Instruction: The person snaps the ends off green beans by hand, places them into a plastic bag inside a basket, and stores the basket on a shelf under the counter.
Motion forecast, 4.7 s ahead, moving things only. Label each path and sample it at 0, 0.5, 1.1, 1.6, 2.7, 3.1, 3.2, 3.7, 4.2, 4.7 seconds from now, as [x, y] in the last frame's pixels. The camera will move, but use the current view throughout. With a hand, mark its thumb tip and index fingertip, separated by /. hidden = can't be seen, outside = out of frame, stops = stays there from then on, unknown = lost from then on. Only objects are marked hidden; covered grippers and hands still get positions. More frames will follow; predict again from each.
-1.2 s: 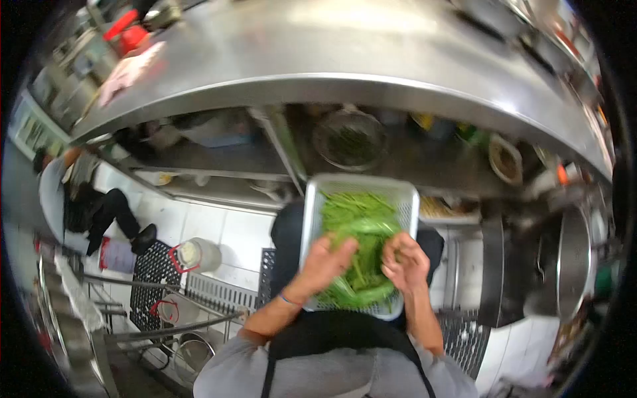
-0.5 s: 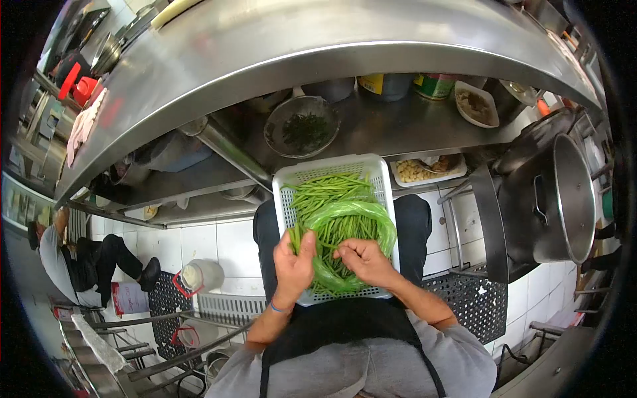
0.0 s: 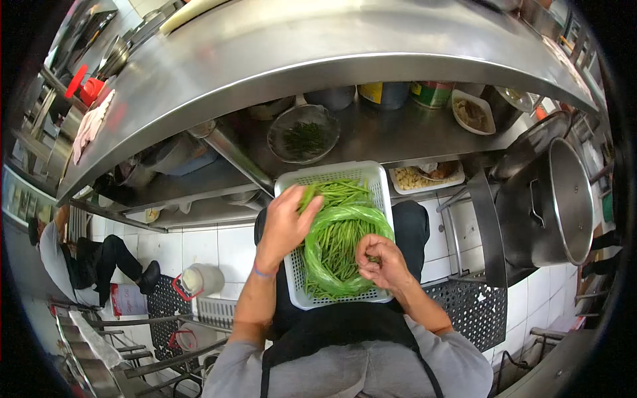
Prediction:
white plastic basket: [335, 234] [335, 234] [335, 234] [336, 235] [359, 215] [355, 192] [355, 189] [371, 193] stops
green plastic bag of beans: [346, 249] [346, 249] [346, 249] [347, 248] [368, 206] [357, 182] [357, 179] [376, 184] stops
left hand: [322, 205]/[312, 196] [283, 233]/[282, 229] [283, 279]/[278, 292] [294, 282]/[285, 282] [321, 221]/[312, 224] [320, 195]/[312, 199] [320, 191]/[312, 195] [332, 248]/[330, 235] [464, 364]/[470, 348] [489, 368]/[491, 349]
right hand: [370, 250]/[364, 254] [432, 171]/[426, 184] [405, 226]/[406, 227] [385, 283]/[400, 282] [398, 245]/[408, 242] [398, 206]/[400, 204] [397, 197]/[399, 194] [404, 181]/[409, 182] [393, 190]/[399, 188] [395, 183]/[397, 182]

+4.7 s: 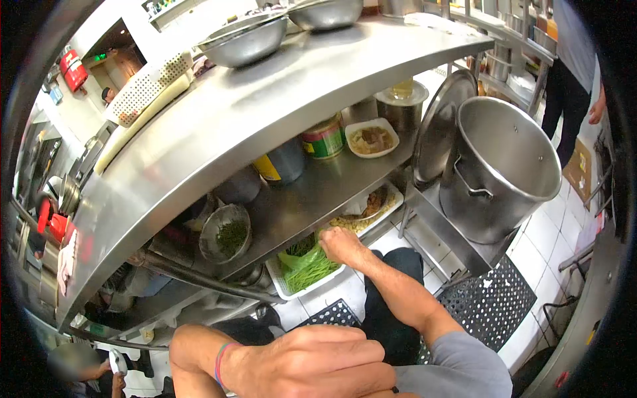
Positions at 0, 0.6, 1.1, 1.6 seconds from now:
left hand: outside/[381, 389] outside outside [448, 388]/[431, 382]
right hand: [322, 242]/[326, 240] [271, 40]/[294, 50] [282, 41]/[293, 50] [284, 41]/[293, 46]

